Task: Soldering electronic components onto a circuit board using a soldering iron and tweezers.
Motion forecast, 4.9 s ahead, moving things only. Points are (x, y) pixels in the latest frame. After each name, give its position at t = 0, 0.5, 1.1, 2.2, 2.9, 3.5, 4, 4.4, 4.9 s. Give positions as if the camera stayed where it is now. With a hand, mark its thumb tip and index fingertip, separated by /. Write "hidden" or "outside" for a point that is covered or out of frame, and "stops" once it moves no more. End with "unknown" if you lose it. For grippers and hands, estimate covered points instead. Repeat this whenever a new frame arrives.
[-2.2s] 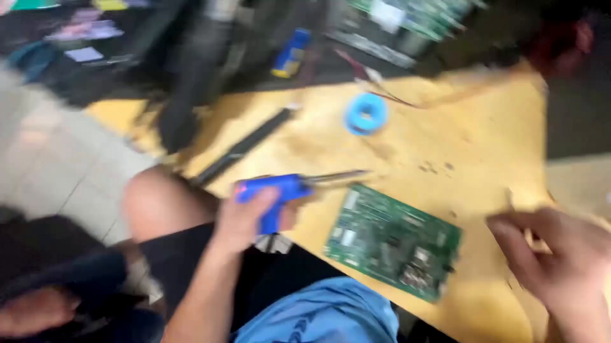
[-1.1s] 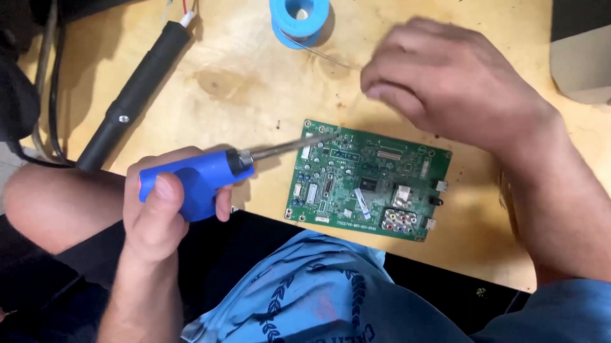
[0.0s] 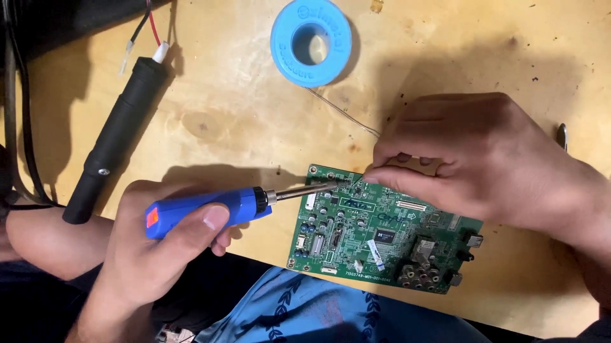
solder wire from blue spool: (359, 123) (360, 122) (359, 123) (359, 123) (357, 124) (358, 123) (358, 123) (358, 123) (370, 129)
left hand: (222, 207)/(227, 236) (222, 209)/(228, 231) (222, 210)/(224, 239) (220, 211)/(219, 239) (221, 211)/(224, 232) (215, 211)/(225, 235) (219, 209)/(240, 204) (221, 208)/(225, 234) (222, 210)/(221, 238)
right hand: (369, 182)/(388, 174) (366, 176)/(389, 172) (360, 175)/(386, 171) (365, 175)/(392, 170) (362, 174)/(386, 172) (363, 175)/(391, 170) (364, 175)/(387, 170) (365, 176)/(389, 169) (385, 162)/(414, 184)

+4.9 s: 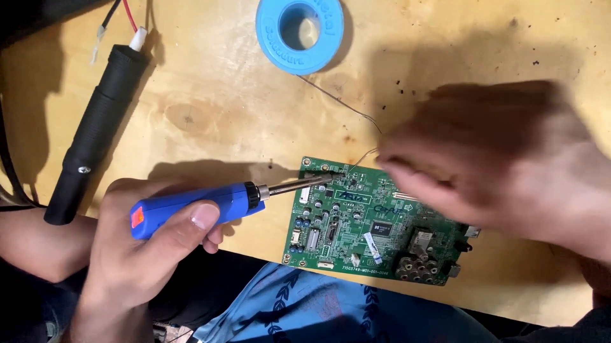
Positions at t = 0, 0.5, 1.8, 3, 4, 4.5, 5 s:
metal tweezers: (573, 127) (573, 127) (515, 212) (462, 234) (470, 243) (461, 237) (466, 243)
left hand: (213, 206)/(214, 235) (212, 202)/(230, 192) (220, 197)/(232, 217) (216, 201)/(229, 203) (209, 209)/(223, 217) (215, 209)/(227, 212) (216, 207)/(226, 211)
right hand: (383, 152)/(414, 174) (526, 194)/(566, 182) (480, 230)/(482, 187) (409, 217)/(420, 208) (413, 223)/(429, 213) (405, 218)/(422, 208) (411, 223)/(425, 213)

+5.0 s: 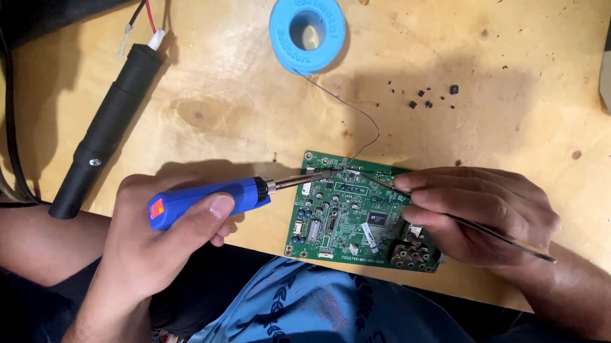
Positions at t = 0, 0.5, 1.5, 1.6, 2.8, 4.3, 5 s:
metal tweezers: (457, 218) (455, 218) (450, 217) (453, 218) (446, 219) (441, 231) (443, 229)
left hand: (227, 197)/(234, 202) (222, 200)/(232, 204) (225, 199)/(224, 226) (225, 199)/(225, 225) (226, 196)/(227, 231) (227, 187)/(234, 210) (224, 186)/(225, 221)
right hand: (407, 208)/(420, 196) (406, 208)/(420, 198) (401, 209)/(413, 195) (402, 210)/(414, 196) (398, 207)/(409, 197) (389, 222)/(404, 201) (392, 218)/(407, 199)

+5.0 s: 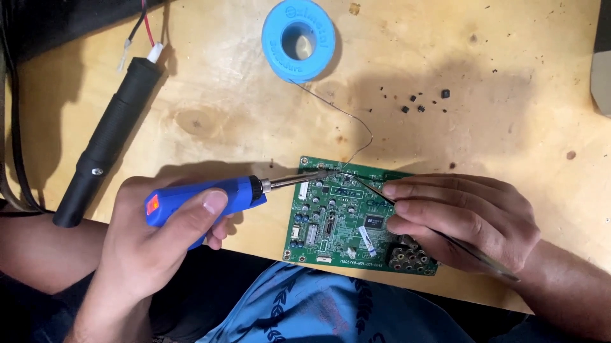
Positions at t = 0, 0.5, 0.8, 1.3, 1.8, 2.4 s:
blue soldering iron: (233, 191) (233, 195) (233, 195) (234, 194) (235, 192) (166, 218)
left hand: (221, 192)/(223, 226) (222, 197)/(226, 222) (222, 198)/(223, 226) (224, 196)/(227, 223) (224, 196)/(238, 203) (102, 236)/(193, 236)

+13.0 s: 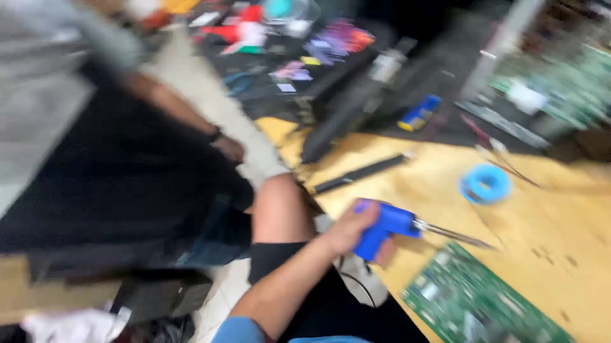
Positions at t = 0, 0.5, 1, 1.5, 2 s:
blue soldering iron: (396, 225) (396, 227) (408, 228) (410, 230) (420, 226)
solder wire from blue spool: hidden (506, 234) (501, 228) (495, 227) (495, 227)
left hand: (375, 206)/(384, 220) (397, 213)/(393, 242) (412, 221)/(392, 246) (413, 222)/(411, 237) (426, 219)/(419, 241)

